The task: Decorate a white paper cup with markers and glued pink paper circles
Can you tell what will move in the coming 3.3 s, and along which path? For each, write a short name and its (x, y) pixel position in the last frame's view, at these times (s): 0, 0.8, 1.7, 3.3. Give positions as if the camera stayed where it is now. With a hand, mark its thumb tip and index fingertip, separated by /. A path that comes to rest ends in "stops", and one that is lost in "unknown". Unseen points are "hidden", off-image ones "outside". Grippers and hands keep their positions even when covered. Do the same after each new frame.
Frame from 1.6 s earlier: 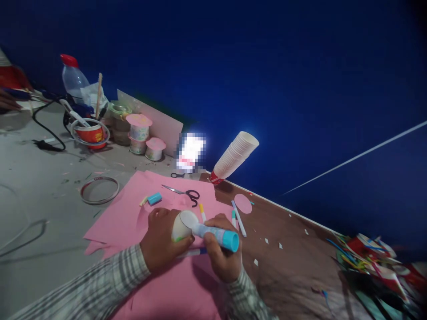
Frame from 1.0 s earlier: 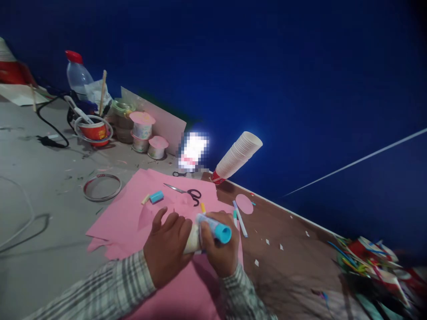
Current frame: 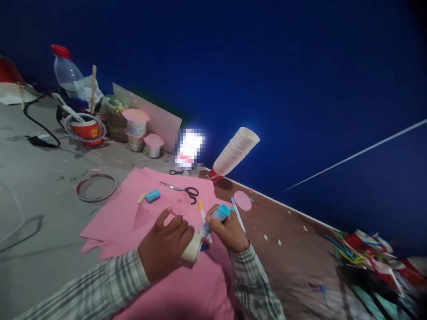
white paper cup: (192, 247) (191, 249) (181, 219) (187, 228)
blue and white glue stick: (216, 220) (217, 226) (226, 221) (225, 199)
left hand: (194, 255)/(194, 234) (194, 264)/(194, 239) (189, 231)/(182, 215) (194, 241)/(189, 226)
right hand: (208, 217)/(208, 222) (203, 224)/(206, 230) (223, 215)/(215, 214) (231, 204)/(225, 189)

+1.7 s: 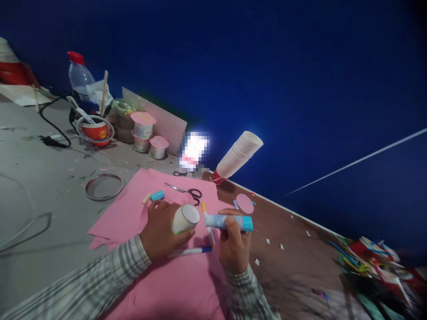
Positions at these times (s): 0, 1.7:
white paper cup: (185, 220) (191, 228)
blue and white glue stick: (230, 222) (228, 201)
left hand: (192, 231)/(186, 215) (198, 241)/(193, 227)
right hand: (227, 216)/(218, 215) (235, 205)/(228, 191)

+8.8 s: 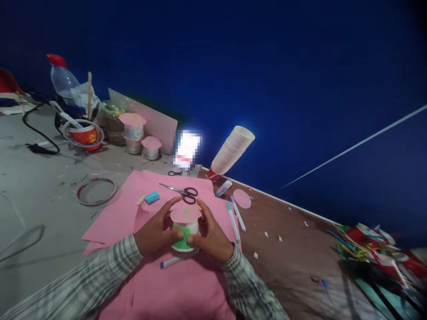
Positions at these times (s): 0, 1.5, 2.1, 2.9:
decorated pink paper circle: (185, 213) (179, 213) (178, 213) (182, 223)
left hand: (184, 235)/(182, 197) (175, 215)/(179, 203) (175, 220)/(183, 200) (182, 214)/(189, 210)
right hand: (186, 239)/(197, 199) (172, 246)/(193, 200) stops

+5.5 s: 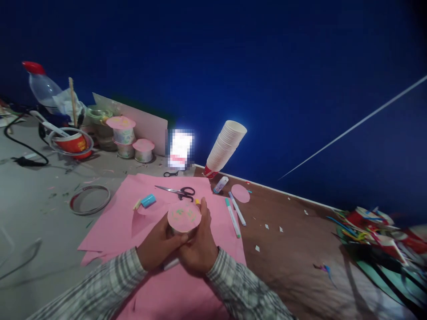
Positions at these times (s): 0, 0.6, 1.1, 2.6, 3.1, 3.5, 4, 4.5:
white paper cup: (183, 229) (184, 234) (184, 235) (176, 213) (157, 153) (149, 147) (142, 141) (142, 140)
decorated pink paper circle: (184, 217) (189, 227) (188, 229) (181, 203) (159, 143) (150, 137) (141, 131) (142, 131)
left hand: (191, 237)/(188, 209) (196, 243)/(196, 215) (194, 244)/(196, 216) (185, 227)/(175, 197) unknown
right hand: (180, 237)/(205, 200) (186, 233)/(184, 208) (178, 238)/(176, 214) (178, 217)/(182, 197) (159, 157)/(167, 151) unknown

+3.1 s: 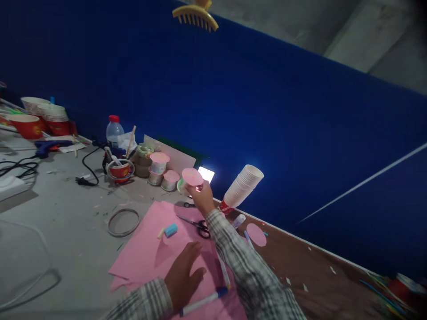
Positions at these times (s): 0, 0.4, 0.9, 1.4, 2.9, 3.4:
white paper cup: (188, 185) (181, 178) (174, 171) stops
decorated pink paper circle: (192, 177) (183, 170) (175, 164) stops
yellow-capped marker: (223, 271) (223, 271) (223, 271) (223, 271) (223, 271) (213, 259)
blue-capped marker: (204, 301) (204, 301) (204, 301) (204, 301) (204, 301) (211, 287)

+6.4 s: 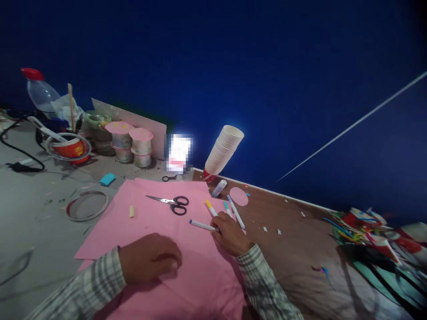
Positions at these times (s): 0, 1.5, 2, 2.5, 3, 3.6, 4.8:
yellow-capped marker: (213, 212) (212, 213) (212, 213) (212, 213) (207, 210) (201, 181) (175, 181)
blue-capped marker: (206, 227) (208, 230) (209, 231) (208, 230) (206, 228) (192, 194) (177, 187)
right hand: (213, 231)/(212, 230) (217, 234)/(215, 234) (218, 234)/(215, 234) (217, 233)/(214, 232) (215, 229)/(210, 227) (199, 197)/(199, 195) (199, 240)/(202, 212)

